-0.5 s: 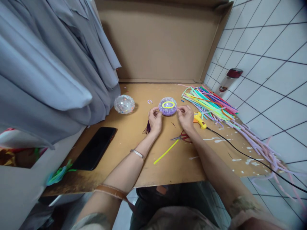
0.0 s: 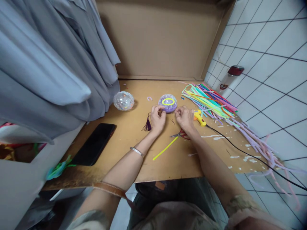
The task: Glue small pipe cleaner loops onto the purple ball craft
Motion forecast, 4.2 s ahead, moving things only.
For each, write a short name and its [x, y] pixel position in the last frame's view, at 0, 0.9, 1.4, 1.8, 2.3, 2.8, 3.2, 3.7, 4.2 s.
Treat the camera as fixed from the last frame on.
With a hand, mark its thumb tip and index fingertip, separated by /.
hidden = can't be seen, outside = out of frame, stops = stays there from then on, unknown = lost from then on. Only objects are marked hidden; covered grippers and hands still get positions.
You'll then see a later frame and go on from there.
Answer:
left hand: [163, 112]/[164, 109] [164, 115]/[171, 103] [165, 117]/[172, 105] [165, 116]/[172, 105] [164, 115]/[172, 105] [163, 116]/[171, 104] [169, 111]/[171, 107] [170, 112]/[171, 113] [168, 112]/[169, 113]
right hand: [176, 112]/[175, 113] [175, 108]/[173, 108] [174, 108]/[172, 109] [174, 107]/[172, 109] [173, 107]/[172, 109] [178, 108]/[177, 109] [175, 109]/[175, 110] [174, 110]/[173, 111] [181, 108]/[176, 106]

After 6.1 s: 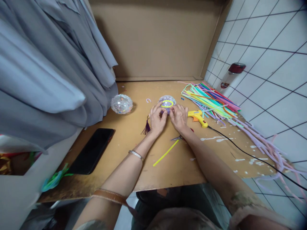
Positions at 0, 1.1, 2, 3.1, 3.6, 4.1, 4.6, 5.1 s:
purple ball craft with yellow ring: [167, 105] [167, 104] [167, 105] [169, 107] [169, 110] [161, 106] stops
yellow hot glue gun: [197, 116] [197, 116] [197, 116] [197, 116] [197, 116] [194, 115] [194, 104] [188, 105]
left hand: [166, 111]/[166, 113] [166, 111]/[166, 112] [159, 110]/[163, 115] [172, 118]/[158, 100] [172, 120]/[161, 101] [158, 106]/[156, 102] stops
right hand: [171, 109]/[169, 111] [179, 110]/[176, 110] [182, 110]/[178, 110] [181, 111]/[181, 108] [181, 108]/[181, 105] [194, 118]/[200, 116] [192, 110]/[198, 106] [185, 111]/[190, 109]

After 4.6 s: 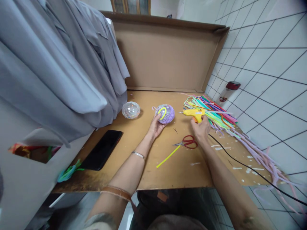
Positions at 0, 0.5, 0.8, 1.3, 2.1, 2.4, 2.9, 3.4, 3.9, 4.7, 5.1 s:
yellow hot glue gun: [195, 114] [189, 114] stops
right hand: [193, 119]/[198, 116] [187, 119]/[191, 118] [186, 119]/[190, 118] [186, 119]/[189, 120] [186, 120]/[188, 121] [186, 120]/[188, 121] [185, 120]/[188, 122] [185, 121]/[188, 121] [187, 121]/[189, 122] stops

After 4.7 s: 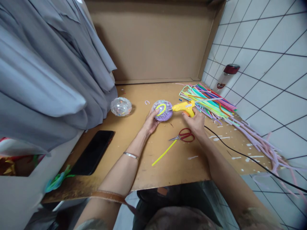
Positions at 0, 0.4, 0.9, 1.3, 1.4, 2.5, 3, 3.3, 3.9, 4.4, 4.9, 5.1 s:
yellow hot glue gun: [185, 107] [184, 107] [187, 108] [192, 106] [191, 109] [192, 118] [192, 118] [192, 118] [192, 118] [192, 118] [186, 115] [185, 115]
left hand: [160, 109]/[159, 106] [160, 109]/[159, 106] [159, 109]/[159, 106] [159, 108]/[158, 106] [159, 108]/[158, 106] [163, 111]/[160, 106] [165, 112]/[158, 104] [165, 112]/[159, 105] [165, 112]/[160, 107] [164, 112]/[160, 107] [161, 110]/[155, 105] [159, 109]/[153, 105]
right hand: [183, 113]/[187, 115] [182, 113]/[186, 115] [185, 113]/[188, 114] [188, 111]/[192, 113] [189, 113]/[193, 113] [173, 117]/[171, 118] [174, 118]/[172, 120] [174, 117]/[173, 119] [176, 116]/[174, 118] [176, 115]/[174, 119] [187, 118]/[192, 114] [188, 119]/[190, 115]

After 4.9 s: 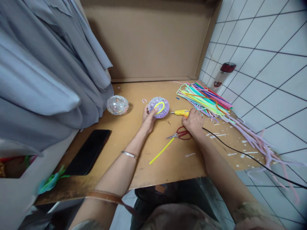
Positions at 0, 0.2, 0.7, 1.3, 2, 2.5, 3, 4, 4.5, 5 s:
purple ball craft with yellow ring: [159, 107] [157, 107] [155, 106] [155, 106] [158, 107] [160, 108] [161, 109] [159, 106] [152, 103] [156, 105]
yellow hot glue gun: [184, 113] [182, 113] [180, 113] [183, 104] [186, 112] stops
left hand: [158, 108]/[153, 103] [156, 107]/[151, 103] [154, 106]/[148, 103] [153, 105]/[148, 102] [155, 105]/[153, 103] [157, 107]/[155, 104] [159, 107]/[156, 104] [156, 106]/[153, 102] [148, 102]/[146, 101] [153, 104]/[151, 101]
right hand: [184, 116]/[189, 112] [186, 117]/[188, 113] [186, 120]/[185, 114] [190, 111]/[190, 103] [172, 112]/[170, 112] [168, 115]/[167, 116] [168, 115]/[167, 116] [165, 120]/[163, 121] [163, 120]/[171, 126] [170, 114]/[168, 114]

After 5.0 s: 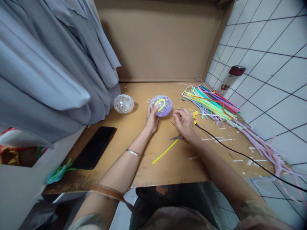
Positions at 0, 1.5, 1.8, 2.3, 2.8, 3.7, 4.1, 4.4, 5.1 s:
purple ball craft with yellow ring: [162, 106] [167, 109] stops
left hand: [159, 105]/[156, 102] [165, 109]/[161, 105] stops
right hand: [175, 115]/[173, 116] [176, 114]/[173, 116] [175, 115]/[173, 117] [176, 114]/[174, 117] [177, 113]/[175, 116] [183, 112]/[180, 113] [172, 124]/[173, 125] [174, 124]/[173, 123] [176, 115]/[176, 118]

